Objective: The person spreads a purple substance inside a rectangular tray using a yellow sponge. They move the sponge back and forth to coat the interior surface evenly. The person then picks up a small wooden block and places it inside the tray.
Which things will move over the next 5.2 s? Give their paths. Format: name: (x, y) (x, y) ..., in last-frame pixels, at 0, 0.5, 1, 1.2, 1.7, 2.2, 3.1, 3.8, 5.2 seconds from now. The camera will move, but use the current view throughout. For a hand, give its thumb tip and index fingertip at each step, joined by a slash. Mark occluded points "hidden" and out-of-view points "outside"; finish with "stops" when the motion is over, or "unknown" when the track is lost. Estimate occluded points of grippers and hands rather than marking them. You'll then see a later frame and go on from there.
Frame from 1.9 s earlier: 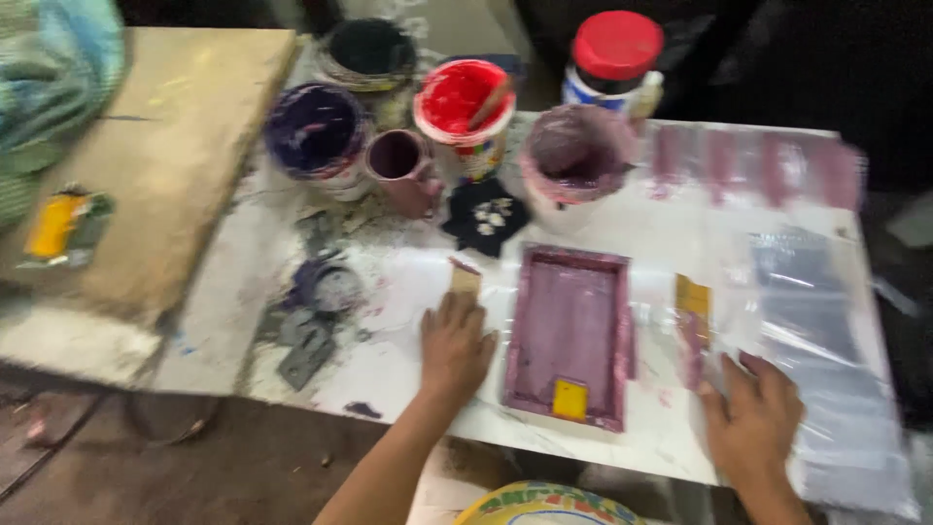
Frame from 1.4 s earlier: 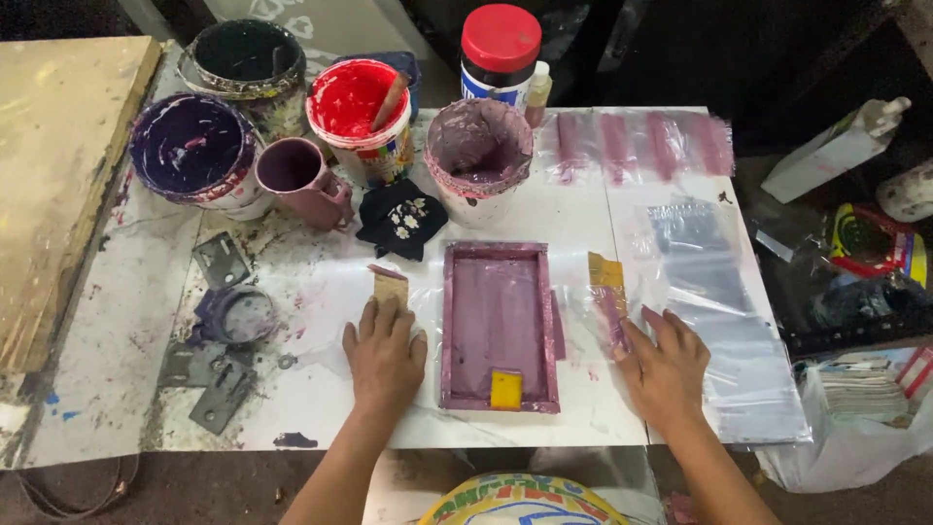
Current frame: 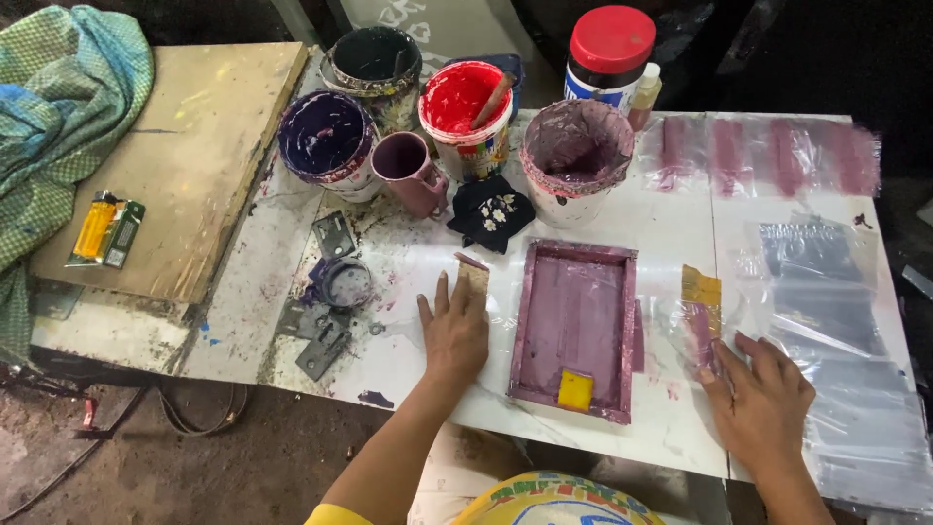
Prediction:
purple rectangular screen-printing frame: (574, 330) (574, 330) (573, 329) (574, 329) (574, 328) (571, 325) (568, 322) (522, 313) (527, 362)
left hand: (477, 314)/(480, 293) (507, 328)/(515, 299) (527, 331)/(513, 328) (522, 330)/(516, 334) (520, 329)/(515, 340) (515, 327)/(512, 338) (514, 323)/(513, 333) (470, 317)/(464, 320) (476, 358)/(468, 353)
right hand: (708, 378)/(718, 350) (709, 378)/(716, 350) (707, 377)/(715, 350) (708, 378)/(715, 349) (706, 375)/(714, 349) (708, 376)/(715, 348) (706, 375)/(713, 349) (707, 378)/(714, 349) (565, 292)/(564, 266)

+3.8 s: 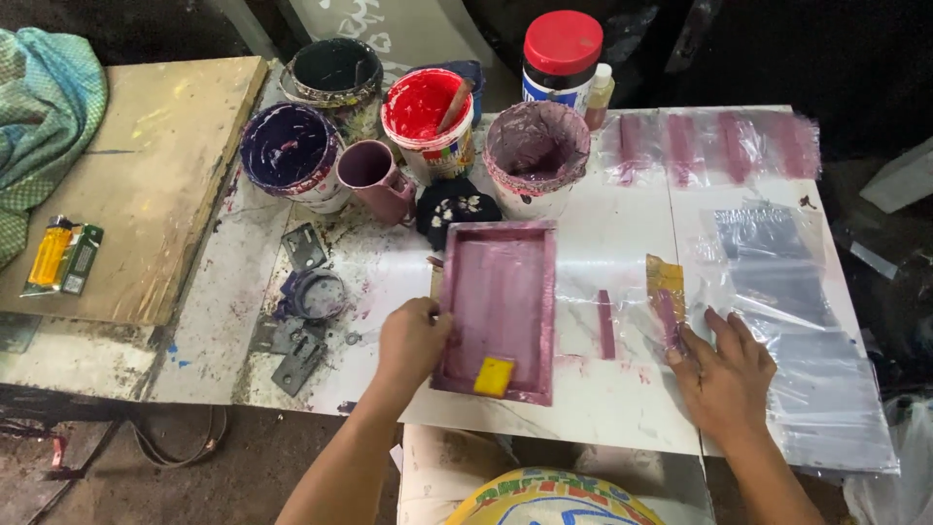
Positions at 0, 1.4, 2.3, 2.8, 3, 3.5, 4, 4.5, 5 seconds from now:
purple rectangular screen-printing frame: (497, 311) (505, 359) (487, 347) (483, 325) (486, 324) (429, 317) (417, 312) stops
left hand: (446, 318)/(441, 322) (455, 358)/(448, 355) (432, 356)/(418, 366) (436, 337)/(425, 352) (440, 338)/(430, 347) (386, 340)/(381, 346) (368, 338)/(361, 334) (366, 333)/(367, 341) (365, 328)/(367, 334)
right hand: (678, 360)/(683, 332) (535, 286)/(533, 261) (431, 225)/(453, 222) (665, 340)/(670, 316) (693, 360)/(700, 337) (610, 383)/(603, 370) (465, 398)/(470, 341) (458, 393)/(461, 336) (440, 404)/(429, 381)

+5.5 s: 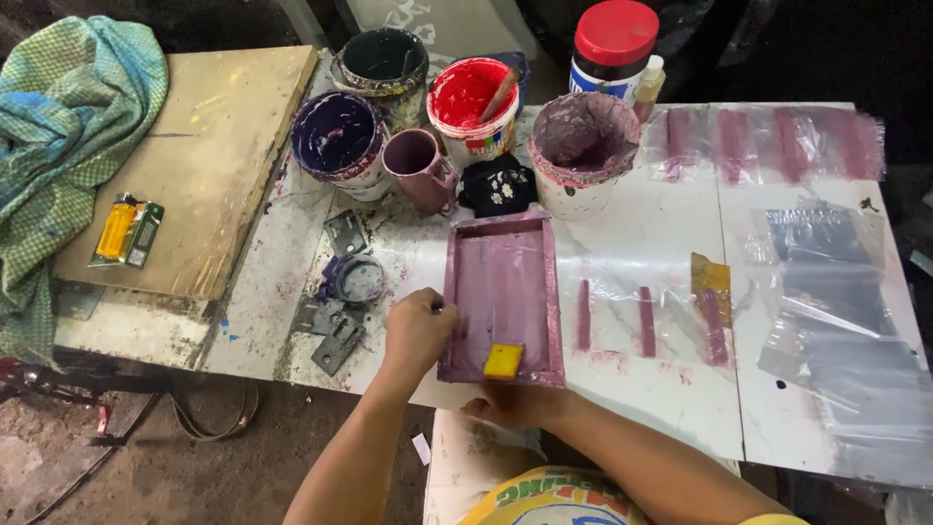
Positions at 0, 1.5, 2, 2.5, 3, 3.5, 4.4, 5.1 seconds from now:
purple rectangular screen-printing frame: (501, 299) (590, 314) (643, 317) (645, 319) (613, 321) (592, 317) (572, 315) (572, 320)
left hand: (447, 312)/(447, 322) (472, 313)/(468, 298) (544, 364)/(540, 329) (536, 331)/(509, 314) (502, 324)/(511, 289) (502, 322)/(506, 302) (495, 323)/(501, 299) (497, 325)/(505, 325)
right hand: (461, 406)/(455, 375) (654, 344)/(673, 375) (707, 359)/(726, 386) (710, 361)/(729, 389) (676, 356)/(696, 380) (652, 348)/(673, 377) (625, 345)/(646, 376) (628, 354)/(647, 382)

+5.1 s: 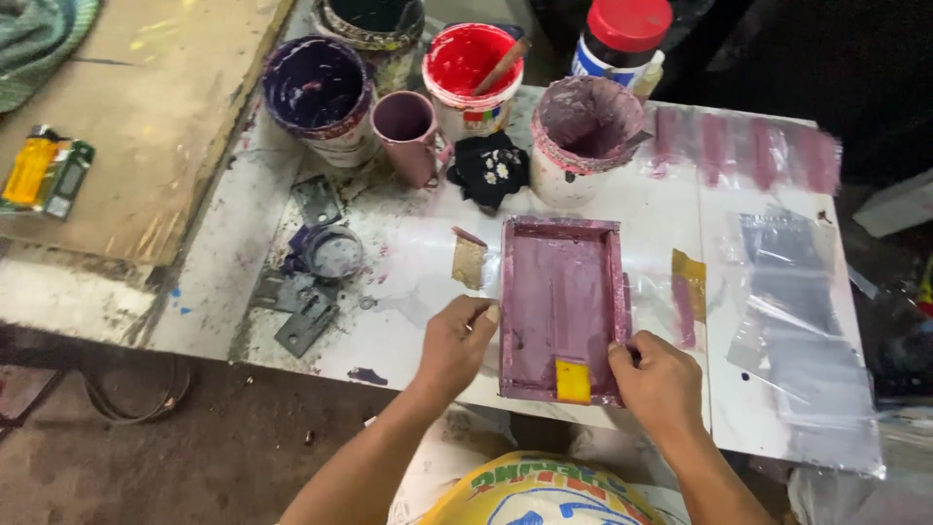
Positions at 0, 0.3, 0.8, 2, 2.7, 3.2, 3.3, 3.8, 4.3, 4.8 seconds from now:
purple rectangular screen-printing frame: (563, 309) (578, 317) (556, 328) (463, 298) (465, 298) (440, 302) (438, 302) stops
left hand: (493, 311)/(499, 312) (491, 335)/(497, 335) (503, 346)/(499, 339) (413, 329)/(412, 330) (413, 326)/(411, 327) (392, 337)/(382, 334) (387, 339)/(379, 336) stops
right hand: (617, 345)/(634, 373) (633, 354)/(656, 387) (612, 362)/(636, 388) (693, 361)/(694, 340) (668, 365)/(668, 338) (521, 353)/(528, 320) (517, 349)/(526, 316) (506, 349)/(505, 312) (511, 345)/(514, 312) (510, 352)/(515, 318)

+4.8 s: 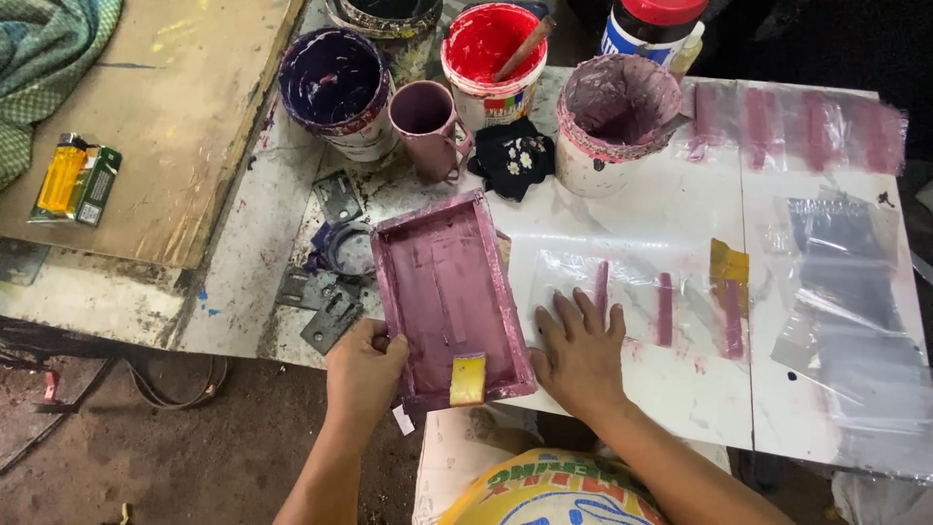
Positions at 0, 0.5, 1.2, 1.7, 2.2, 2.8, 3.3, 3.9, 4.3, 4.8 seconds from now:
purple rectangular screen-printing frame: (452, 302) (460, 302) (459, 300) (472, 281) (463, 286) (465, 289) (472, 285) (535, 308) (594, 333) (591, 327)
left hand: (403, 343)/(395, 337) (408, 340)/(404, 336) (404, 342)/(401, 337) (418, 322)/(413, 316) (408, 328)/(403, 323) (414, 334)/(407, 328) (422, 328)/(414, 323) (476, 326)/(473, 330) (531, 348)/(525, 351) (530, 341)/(526, 344)
right hand: (534, 349)/(539, 314) (538, 349)/(539, 306) (506, 366)/(500, 328) (500, 346)/(510, 298) (504, 360)/(500, 316) (508, 365)/(500, 321) (502, 373)/(500, 331) (640, 420)/(633, 398) (687, 409)/(674, 389) (707, 401)/(698, 388)

